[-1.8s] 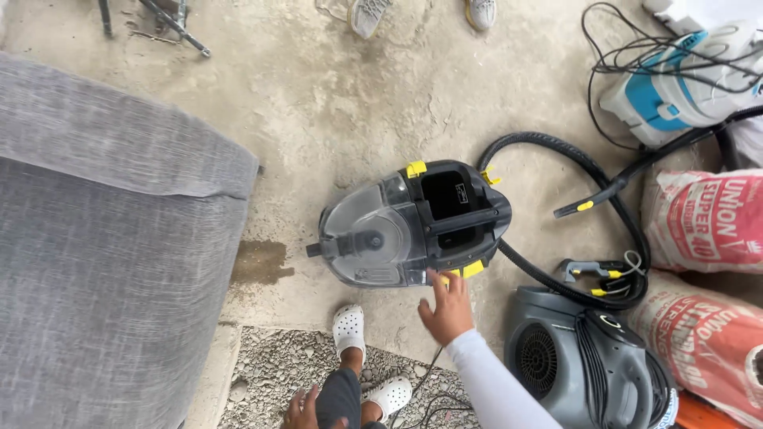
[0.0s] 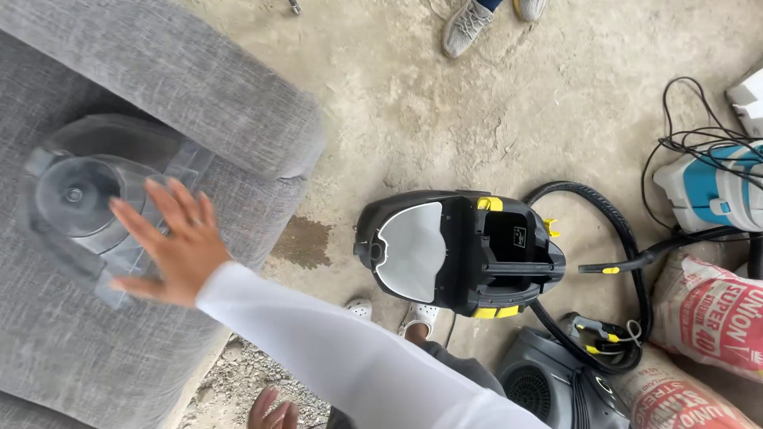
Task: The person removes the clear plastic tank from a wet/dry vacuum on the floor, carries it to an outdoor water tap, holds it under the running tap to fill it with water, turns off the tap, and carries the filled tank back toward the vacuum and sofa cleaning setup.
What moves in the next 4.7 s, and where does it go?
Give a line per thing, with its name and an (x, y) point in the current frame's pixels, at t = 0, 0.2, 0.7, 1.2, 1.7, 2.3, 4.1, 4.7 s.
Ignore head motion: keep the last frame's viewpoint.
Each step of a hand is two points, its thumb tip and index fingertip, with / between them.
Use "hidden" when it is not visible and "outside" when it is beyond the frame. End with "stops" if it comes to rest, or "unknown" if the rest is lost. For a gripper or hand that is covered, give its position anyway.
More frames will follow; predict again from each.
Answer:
white plastic water tank: (411, 250) (411, 250) (399, 251) (445, 283) (255, 301) (709, 350) outside outside
clear plastic vacuum lid: (105, 214) (137, 209) (137, 209) (137, 209) (137, 209) (137, 209) hidden hidden
right hand: (127, 286)/(124, 205) (324, 296)/(332, 267) (406, 305)/(409, 298) (461, 365)/(455, 350) outside outside/(660, 403) unknown

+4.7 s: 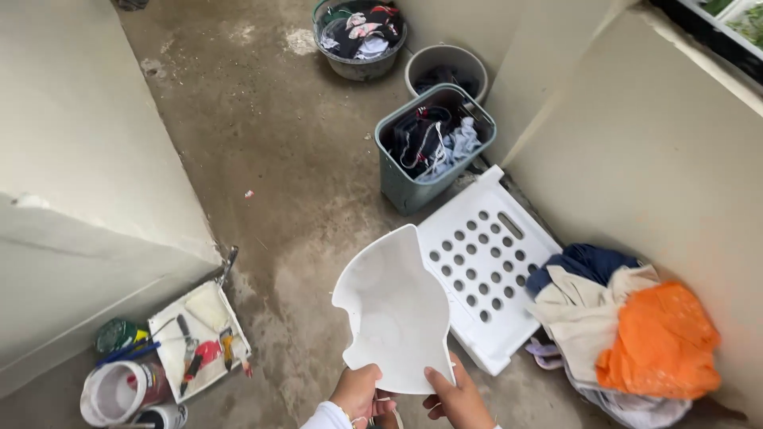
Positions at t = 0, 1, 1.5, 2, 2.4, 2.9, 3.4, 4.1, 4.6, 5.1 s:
white plastic water tank: (396, 312) (268, 46) outside outside outside outside outside outside outside outside
left hand: (380, 367)/(389, 360) (276, 69)/(283, 76) outside outside outside outside outside outside outside outside
right hand: (427, 366)/(431, 349) (380, 181)/(387, 177) outside outside outside outside outside outside outside outside

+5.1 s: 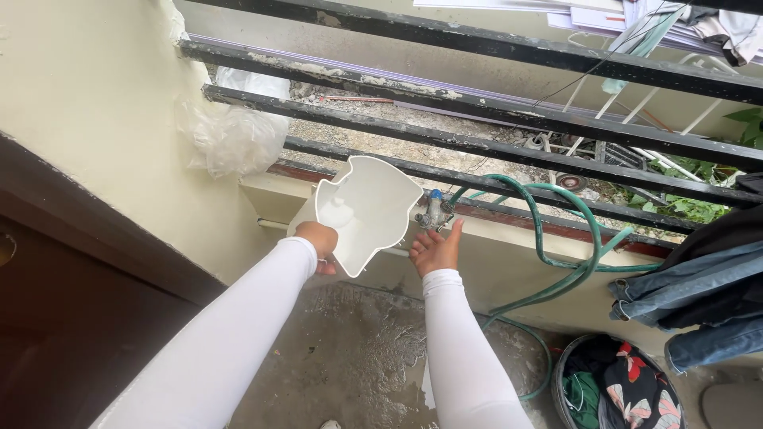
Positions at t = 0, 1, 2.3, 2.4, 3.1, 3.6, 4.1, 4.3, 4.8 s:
white plastic water tank: (364, 212) (380, 221) (374, 222) (373, 223) (321, 226) (318, 230) (318, 231) (315, 239) (296, 278)
left hand: (330, 236)/(328, 241) (363, 248)/(340, 260) (357, 250)/(339, 260) (356, 252)/(339, 260) (302, 262)/(290, 265) (297, 267)/(289, 267) (296, 267)/(288, 266) (296, 275)/(289, 274) (282, 311)/(275, 300)
right hand: (459, 215)/(428, 225) (445, 205)/(442, 211) (437, 210)/(429, 215) (446, 208)/(430, 217) (422, 247)/(410, 254) (472, 222)/(451, 230) (466, 224)/(444, 227) (402, 248)/(394, 248) (313, 263)/(313, 256)

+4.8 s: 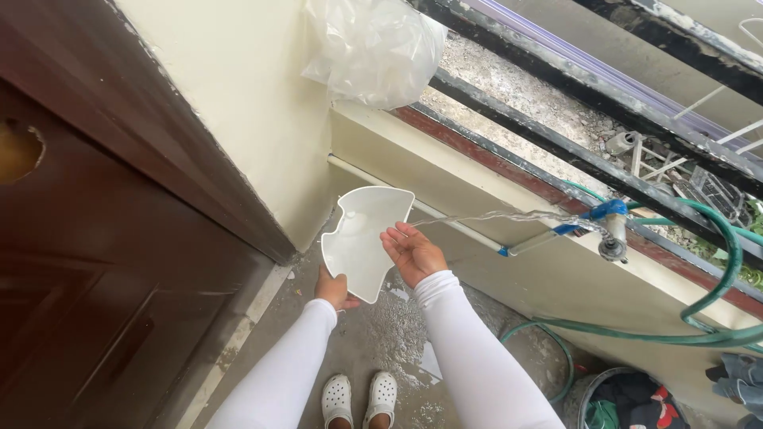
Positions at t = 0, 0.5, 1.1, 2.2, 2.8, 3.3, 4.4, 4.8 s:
white plastic water tank: (365, 241) (355, 244) (361, 253) (466, 202) (468, 198) (455, 199) (466, 204) (438, 195)
left hand: (343, 278)/(334, 260) (343, 274)/(332, 264) (337, 285)/(319, 271) (411, 185)/(358, 164) (433, 207)/(431, 210) (427, 211)/(424, 207) (430, 227)/(420, 217) (402, 213)/(392, 205)
right hand: (402, 237)/(399, 225) (399, 268)/(398, 256) (430, 321)/(428, 314) (452, 248)/(437, 233) (464, 248)/(452, 238) (545, 279)/(519, 282) (618, 257)/(607, 242) (617, 259)/(608, 241)

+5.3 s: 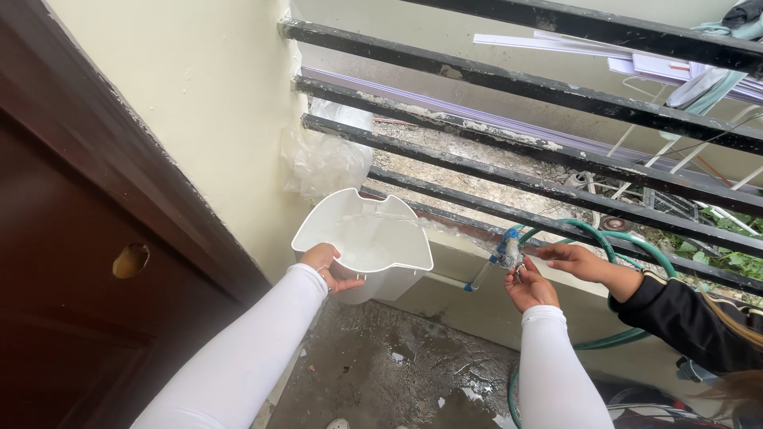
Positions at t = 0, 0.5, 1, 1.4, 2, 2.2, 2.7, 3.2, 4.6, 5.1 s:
white plastic water tank: (364, 238) (350, 232) (342, 234) (341, 238) (343, 230) (343, 230) (342, 232) (340, 234) (348, 242) (342, 237)
left hand: (337, 255)/(333, 255) (322, 251)/(320, 248) (316, 252)/(317, 248) (312, 257)/(313, 254) (315, 250)/(315, 248) (315, 250)/(315, 250) (314, 251)/(315, 250) (312, 252)/(313, 250) (323, 256)/(323, 262) (318, 246)/(322, 255)
right hand: (522, 269)/(523, 257) (438, 272)/(430, 281) (383, 263)/(378, 258) (385, 271)/(381, 268) (390, 262)/(385, 258) (390, 261)/(387, 259) (390, 263)/(388, 261) (388, 265)/(386, 263) (396, 268)/(393, 265) (391, 263)/(384, 262)

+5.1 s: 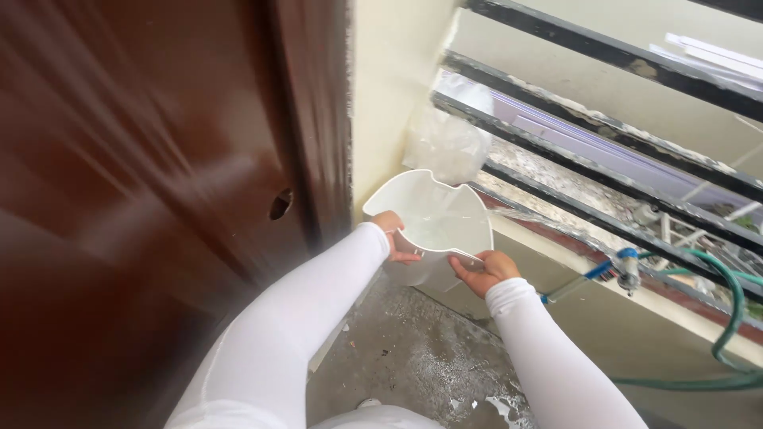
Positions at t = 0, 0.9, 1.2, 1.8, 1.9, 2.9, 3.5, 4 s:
white plastic water tank: (429, 220) (426, 224) (426, 223) (418, 223) (413, 222) (399, 208) (415, 208) (424, 217)
left hand: (405, 224)/(401, 235) (398, 234)/(393, 237) (396, 233)/(390, 237) (391, 233)/(383, 241) (389, 232)/(382, 239) (373, 219)/(369, 230) (387, 219)/(381, 228) (397, 225)/(394, 229)
right hand: (477, 255)/(467, 253) (474, 260)/(467, 256) (474, 260)/(467, 257) (468, 261)/(462, 253) (464, 259)/(459, 250) (446, 251)/(441, 239) (462, 251)/(457, 240) (472, 258)/(469, 247)

